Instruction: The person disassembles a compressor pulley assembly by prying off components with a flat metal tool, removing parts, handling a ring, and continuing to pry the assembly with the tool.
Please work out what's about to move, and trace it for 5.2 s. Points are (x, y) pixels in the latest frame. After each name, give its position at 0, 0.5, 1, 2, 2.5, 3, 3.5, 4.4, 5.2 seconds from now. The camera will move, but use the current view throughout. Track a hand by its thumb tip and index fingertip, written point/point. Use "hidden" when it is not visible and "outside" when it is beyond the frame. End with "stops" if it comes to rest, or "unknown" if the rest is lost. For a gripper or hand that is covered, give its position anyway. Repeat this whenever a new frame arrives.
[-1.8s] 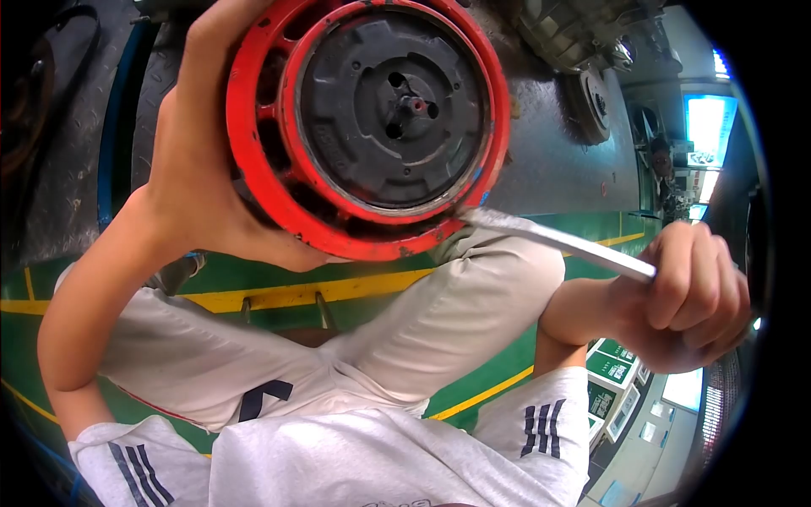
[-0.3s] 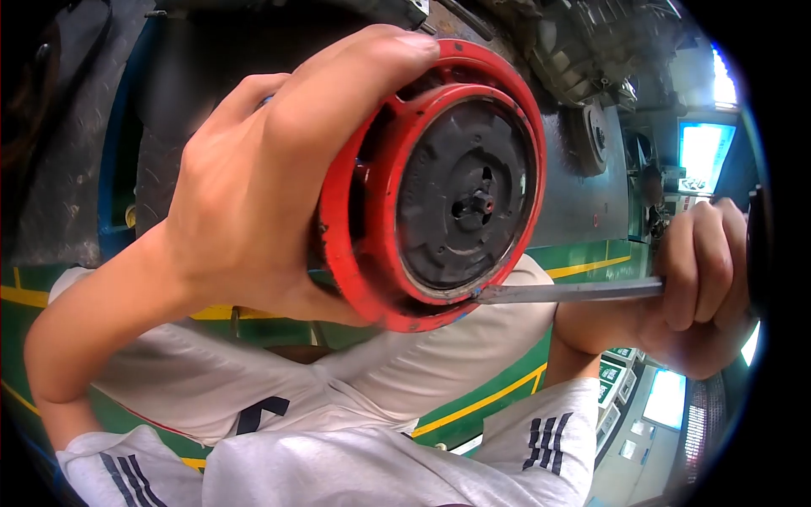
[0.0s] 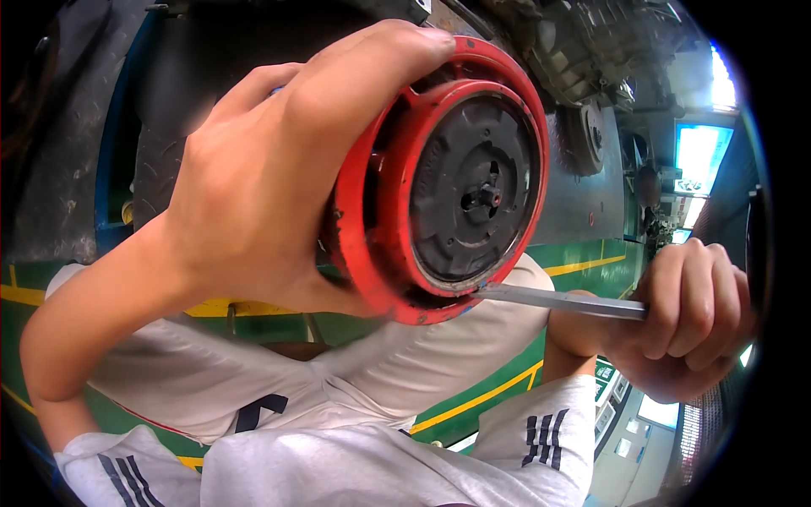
blue compressor with red pulley: (433, 184) (437, 178) (443, 179) (442, 176) (458, 180) (458, 184) (449, 185) (463, 176) (452, 179)
flat metal pry tool: (634, 311) (639, 302) (628, 243) (577, 348) (597, 350) (634, 311) (686, 277) (647, 265) (606, 318)
left hand: (401, 249)/(436, 16) (387, 227)/(395, 15) (398, 231)/(418, 17) (389, 211)/(422, 16) (416, 245)/(467, 11) (408, 261)/(419, 11) (396, 249)/outside (416, 264)/outside (401, 263)/(416, 21)
right hand: (701, 394)/(704, 370) (699, 318)/(680, 339) (732, 182)/(713, 234) (669, 372)/(617, 382) (681, 395)/(636, 396) unknown

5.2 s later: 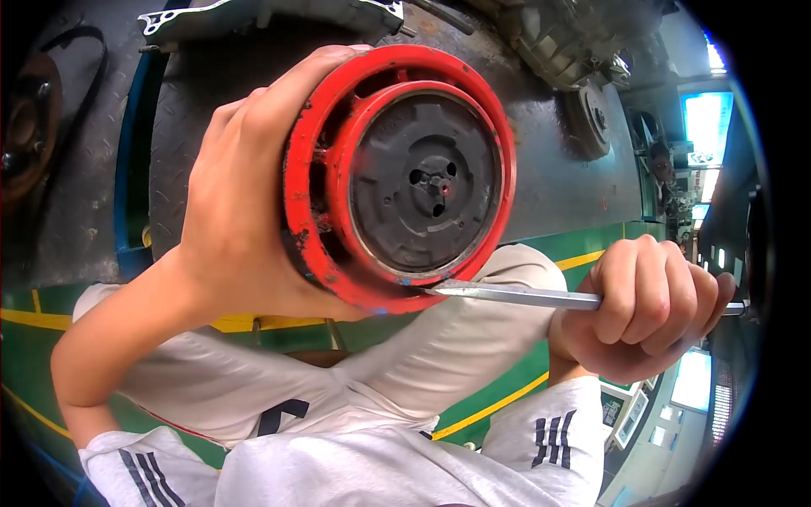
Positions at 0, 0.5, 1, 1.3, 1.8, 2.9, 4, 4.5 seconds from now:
blue compressor with red pulley: (400, 180) (402, 179) (394, 185) (405, 181) (408, 184) (411, 190) (367, 184) (373, 177)
flat metal pry tool: (593, 302) (615, 271) (574, 279) (560, 337) (587, 322) (589, 355) (650, 278) (647, 271)
left hand: (377, 261)/(333, 51) (379, 265)/(333, 51) (376, 264)/(317, 60) (392, 284)/(359, 49) (392, 284)/(409, 69) (391, 278)/(356, 64) (285, 261)/(311, 59) (356, 262)/(282, 21)
right hand: (721, 272)/(671, 328) (735, 260)/(713, 289) (688, 239)/(651, 297) (673, 354)/(612, 378) (690, 348)/(651, 367) (654, 432)/(622, 417) (748, 257)/(725, 283) (715, 254)/(692, 279)

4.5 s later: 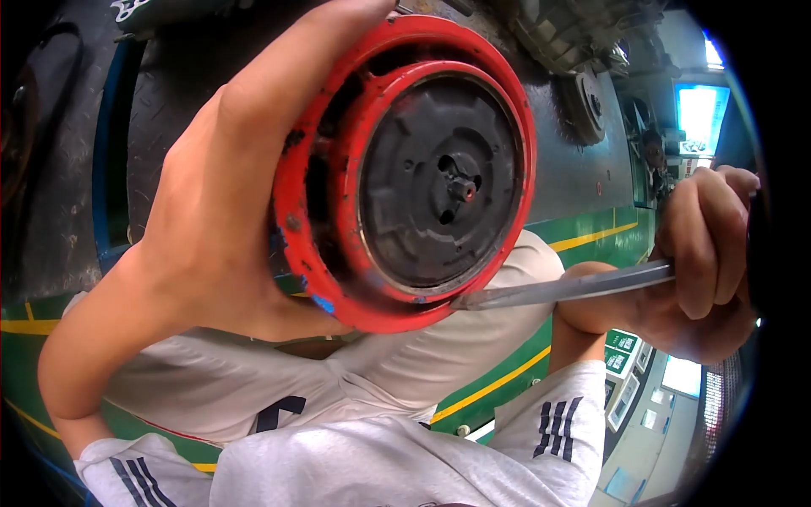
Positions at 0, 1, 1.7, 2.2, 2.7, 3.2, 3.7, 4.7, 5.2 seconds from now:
blue compressor with red pulley: (403, 175) (421, 198) (432, 179) (430, 179) (421, 173) (432, 181) (451, 194) (453, 182) (447, 184)
flat metal pry tool: (661, 271) (635, 297) (644, 298) (632, 258) (581, 331) (614, 334) (610, 320) (687, 221) (682, 231)
left hand: (371, 267)/outside (385, 286)/(385, 4) (407, 275)/outside (398, 274)/outside (387, 264)/outside (398, 265)/outside (430, 278)/outside (391, 261)/outside (357, 302)/outside
right hand: (726, 261)/(703, 283) (729, 323)/(703, 347) (717, 324)/(694, 353) (720, 206)/(715, 256) (695, 345)/(636, 369) (687, 385)/(646, 377) (703, 362)/(665, 369) unknown

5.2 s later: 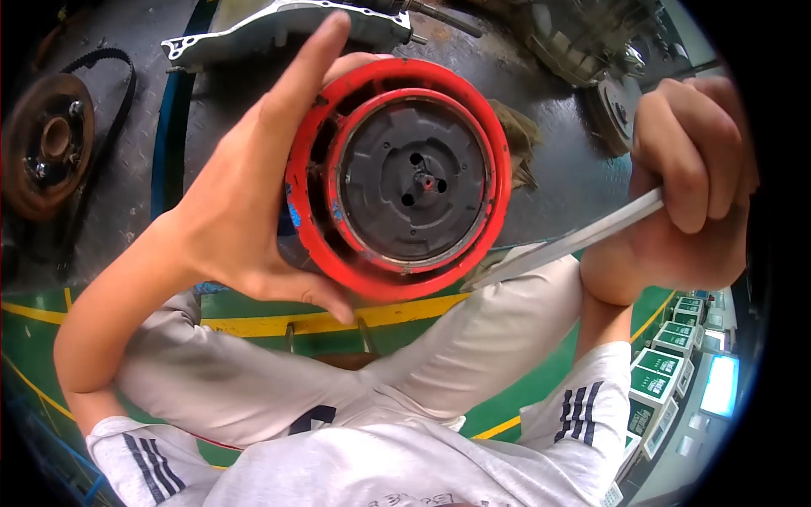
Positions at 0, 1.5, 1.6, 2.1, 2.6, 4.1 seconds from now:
flat metal pry tool: (653, 202) (667, 271) (657, 249) (642, 223) (611, 287) (564, 338)
left hand: (352, 284)/(311, 9) (373, 257)/(354, 42) (373, 254)/(354, 42) (372, 259)/(356, 45) (378, 261)/(354, 42) (383, 269)/(357, 40)

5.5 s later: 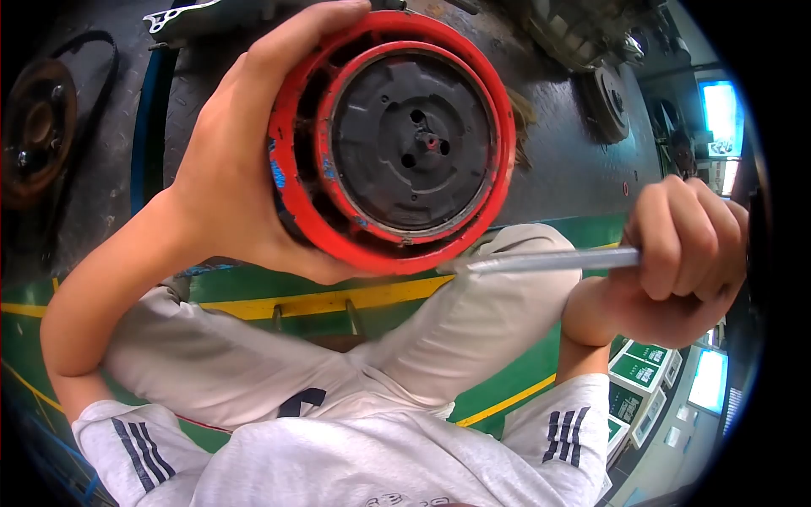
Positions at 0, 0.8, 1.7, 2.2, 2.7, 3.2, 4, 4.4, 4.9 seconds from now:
blue compressor with red pulley: (392, 143) (393, 143) (375, 150) (362, 150) (385, 143) (403, 142) (372, 141) stops
flat metal pry tool: (631, 256) (631, 249) (643, 251) (635, 239) (610, 252) (693, 159) (527, 124) stops
left hand: (377, 241)/outside (368, 245)/outside (346, 254)/outside (332, 239)/outside (324, 226)/(350, 8) (333, 224)/(370, 4) (323, 200)/(322, 67) (338, 215)/(282, 49) (331, 191)/(341, 90)
right hand: (730, 281)/(711, 290) (739, 269)/(702, 307) (745, 289)/(724, 302) (746, 268)/(739, 272) unknown

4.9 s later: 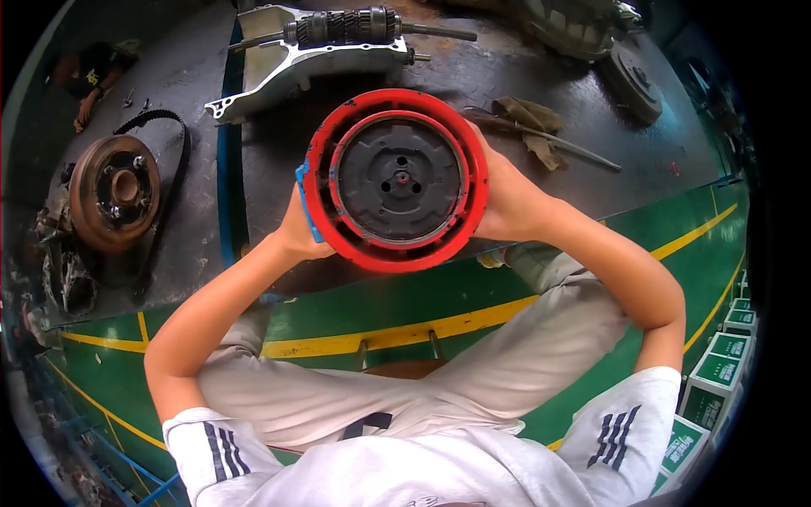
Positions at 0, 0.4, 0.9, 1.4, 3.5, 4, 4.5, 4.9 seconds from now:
blue compressor with red pulley: (394, 180) (396, 143) (479, 96) (488, 73) hidden hidden (502, 60) (501, 44)
left hand: (372, 224)/(365, 147) (384, 221)/(354, 129) (459, 16)/(461, 60) (468, 30)/(487, 59) unknown
right hand: (438, 221)/(431, 114) (432, 198)/(433, 109) (524, 50)/(496, 79) (557, 27)/(534, 59) unknown

